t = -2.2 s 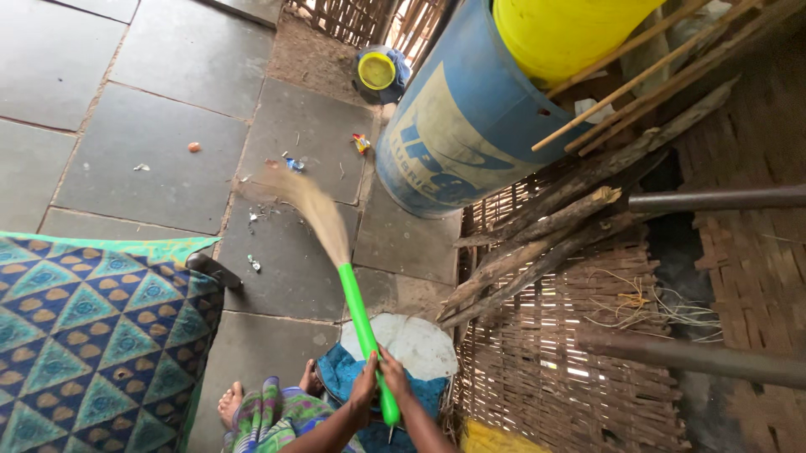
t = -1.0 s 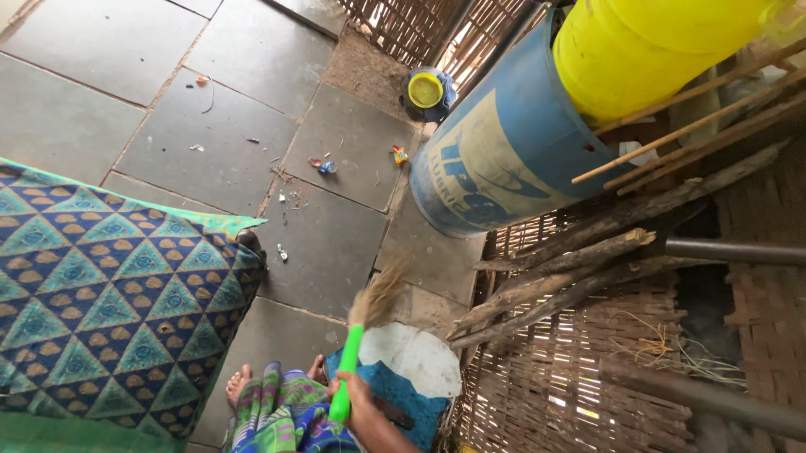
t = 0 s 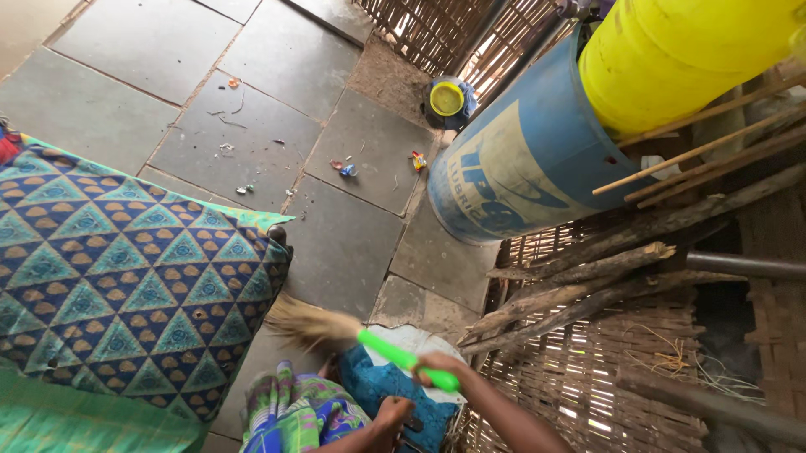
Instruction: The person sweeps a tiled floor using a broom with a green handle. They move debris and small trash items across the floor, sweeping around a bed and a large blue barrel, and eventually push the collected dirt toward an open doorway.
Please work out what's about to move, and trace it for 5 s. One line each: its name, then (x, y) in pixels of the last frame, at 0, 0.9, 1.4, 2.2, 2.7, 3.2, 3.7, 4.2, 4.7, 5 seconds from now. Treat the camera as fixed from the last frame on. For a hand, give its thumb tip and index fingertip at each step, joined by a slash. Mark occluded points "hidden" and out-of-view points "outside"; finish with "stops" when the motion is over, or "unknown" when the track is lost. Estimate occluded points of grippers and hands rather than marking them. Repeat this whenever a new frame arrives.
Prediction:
grass broom with green handle: (365, 337) (372, 287) (407, 285) (325, 221) (342, 254) (350, 207) (332, 205) (402, 237) (417, 220) (411, 191)
left hand: (416, 393)/(417, 402) (407, 360)/(418, 374) (422, 364)/(424, 381) (364, 315)/(358, 328) (352, 300)/(359, 307) (370, 310)/(367, 315) (353, 256)/(353, 265) (406, 325)/(402, 334) (421, 261)/(411, 280) (436, 255)/(433, 280)
right hand: (409, 369)/(410, 376) (384, 335)/(386, 325) (408, 372)/(416, 352) (356, 320)/(351, 300) (337, 302)/(329, 295) (355, 302)/(361, 282) (332, 254)/(327, 241) (391, 312)/(399, 298) (413, 250)/(412, 251) (434, 261)/(431, 257)

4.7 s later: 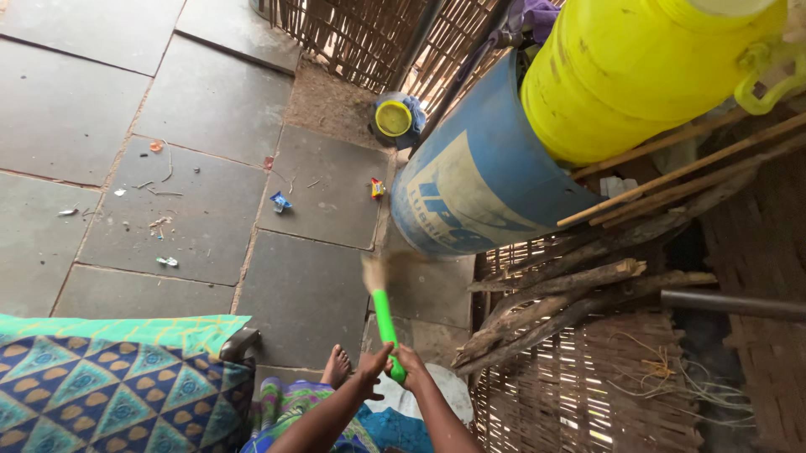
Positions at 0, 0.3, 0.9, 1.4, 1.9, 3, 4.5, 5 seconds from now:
grass broom with green handle: (380, 299) (369, 263) (372, 224) (402, 204) (351, 170) (351, 124) (341, 78) (341, 76)
yellow and red wrapper: (377, 187) (377, 187) (329, 167) (175, 201) stops
left hand: (394, 339)/(387, 354) (408, 330)/(410, 351) (402, 285)/(401, 293) (408, 258)/(408, 272) (386, 231)/(392, 242) (357, 166)/(367, 179) (367, 124)/(358, 142) (361, 128)/(359, 144)
right hand: (382, 336)/(381, 335) (407, 342)/(402, 336) (394, 274)/(391, 264) (402, 247)/(397, 249) (376, 235)/(371, 232) (346, 149)/(347, 151) (358, 118)/(356, 113) (346, 112)/(346, 112)

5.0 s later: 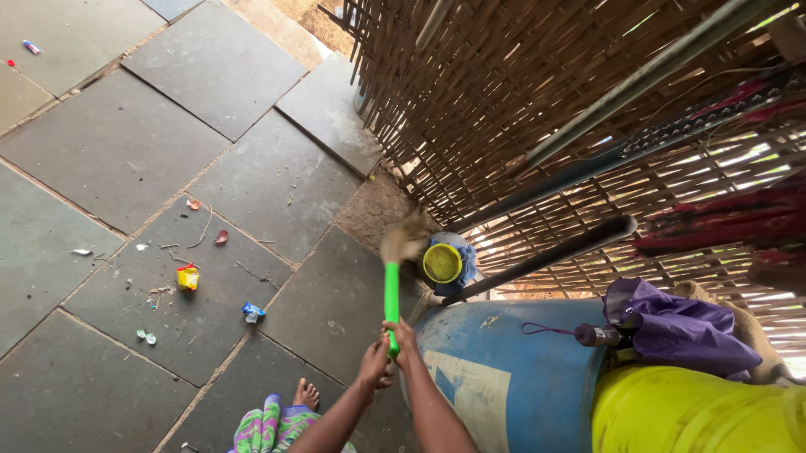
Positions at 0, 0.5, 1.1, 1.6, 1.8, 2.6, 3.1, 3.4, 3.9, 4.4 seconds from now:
grass broom with green handle: (392, 273) (380, 267) (375, 269) (353, 277) (352, 274) (304, 287) (206, 348) (223, 314) (168, 383) (247, 325)
blue wrapper: (253, 312) (253, 312) (253, 312) (253, 312) (253, 312) (253, 312) (222, 303) (147, 166) stops
left hand: (390, 339)/(383, 343) (396, 351)/(391, 355) (388, 353)/(386, 359) (366, 337)/(364, 347) (371, 355)/(376, 371) (321, 380)/(321, 386) (245, 392)/(249, 404) (258, 418)/(253, 410) (197, 433)/(194, 447) (242, 437)/(240, 418)
right hand: (379, 320)/(381, 313) (391, 362)/(397, 338) (382, 368)/(386, 350) (356, 336)/(362, 318) (363, 369)/(370, 342) (312, 397)/(319, 373) (215, 404)/(211, 404) (247, 428)/(237, 425) (171, 440)/outside (230, 440)/(223, 434)

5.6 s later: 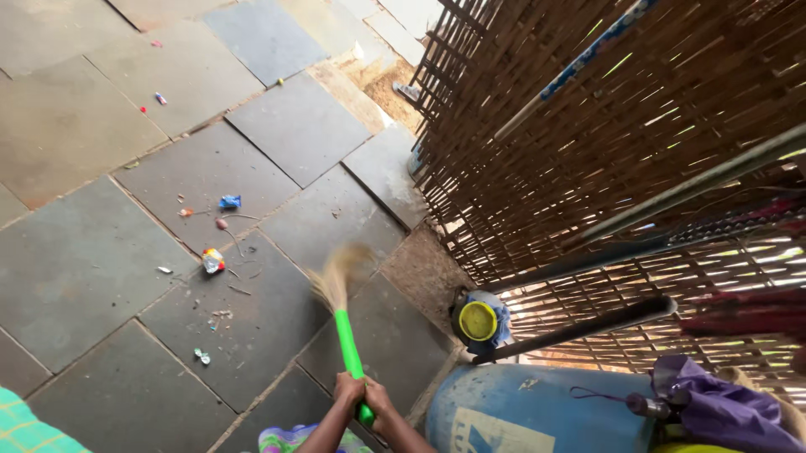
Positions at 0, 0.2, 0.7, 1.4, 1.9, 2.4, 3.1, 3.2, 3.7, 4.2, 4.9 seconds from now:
grass broom with green handle: (343, 320) (365, 283) (391, 276) (406, 282) (363, 231) (349, 289) (314, 323) (288, 319) (270, 328) (277, 343) (313, 343)
left hand: (365, 369)/(359, 372) (386, 369)/(372, 358) (393, 292)/(391, 304) (395, 311)/(398, 322) (384, 301)/(383, 303) (364, 321)/(364, 330) (325, 362)/(325, 368) (315, 353)/(315, 359) (377, 368)/(361, 364) (349, 351)/(348, 354) (381, 326)/(383, 337)
right hand: (356, 373)/(345, 367) (373, 365)/(372, 352) (379, 287)/(375, 296) (384, 307)/(377, 311) (379, 297)/(370, 294) (349, 318)/(344, 324) (305, 361)/(299, 367) (298, 356)/(292, 364) (371, 385)/(359, 378) (340, 373)/(341, 376) (366, 347)/(365, 355)

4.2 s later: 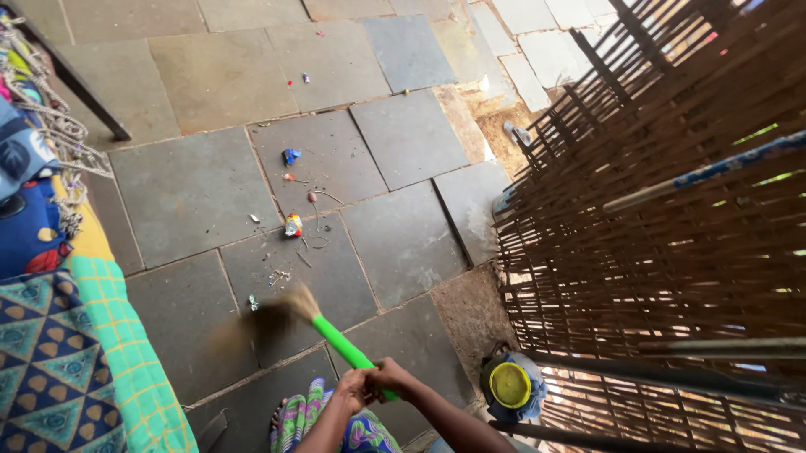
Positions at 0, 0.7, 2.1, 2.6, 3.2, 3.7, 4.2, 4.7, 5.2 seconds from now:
grass broom with green handle: (321, 325) (352, 339) (293, 280) (345, 287) (356, 320) (382, 251) (344, 302) (308, 200) (260, 246)
left hand: (380, 361)/(378, 364) (419, 351)/(417, 363) (370, 353)/(354, 342) (397, 344)/(387, 337) (423, 354)/(416, 354) (418, 362)/(392, 332) (336, 347)/(332, 339) (298, 283)/(292, 268) (265, 287)/(262, 294)
right hand: (365, 378)/(364, 382) (397, 365)/(393, 372) (361, 370)/(358, 340) (382, 355)/(375, 339) (405, 362)/(396, 358) (405, 365)/(411, 341) (324, 333)/(317, 334) (284, 283)/(280, 280) (242, 285)/(241, 281)

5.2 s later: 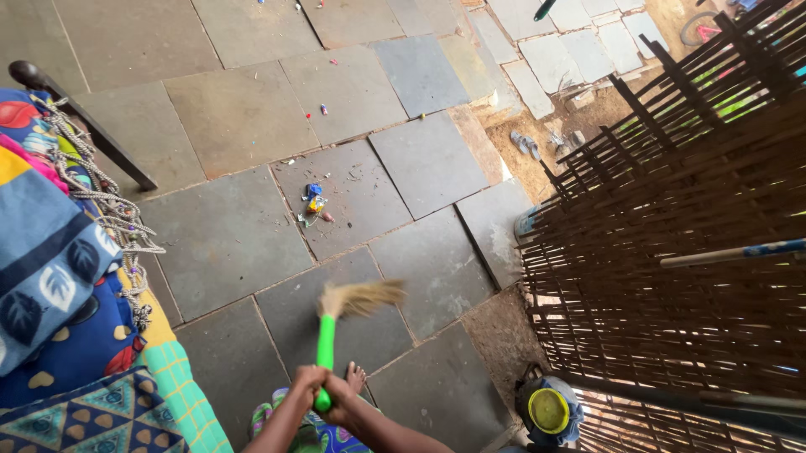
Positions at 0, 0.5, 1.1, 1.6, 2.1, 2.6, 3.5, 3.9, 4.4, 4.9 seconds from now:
grass broom with green handle: (327, 322) (320, 269) (321, 266) (267, 339) (251, 274) (229, 360) (216, 303) (306, 236) (307, 279) (327, 215)
left hand: (336, 363)/(334, 371) (390, 352)/(367, 325) (369, 292)/(368, 303) (349, 320)/(351, 322) (306, 292)/(313, 298) (318, 315)/(320, 317) (315, 322)/(304, 329) (344, 274)/(345, 273) (399, 318)/(388, 322) (384, 279)/(379, 278)
right hand: (318, 366)/(314, 361) (362, 365)/(350, 351) (348, 310)/(347, 316) (354, 357)/(339, 349) (297, 317)/(296, 306) (322, 347)/(307, 341) (312, 341)/(303, 324) (330, 287)/(333, 280) (391, 328)/(385, 321) (374, 286)/(376, 270)

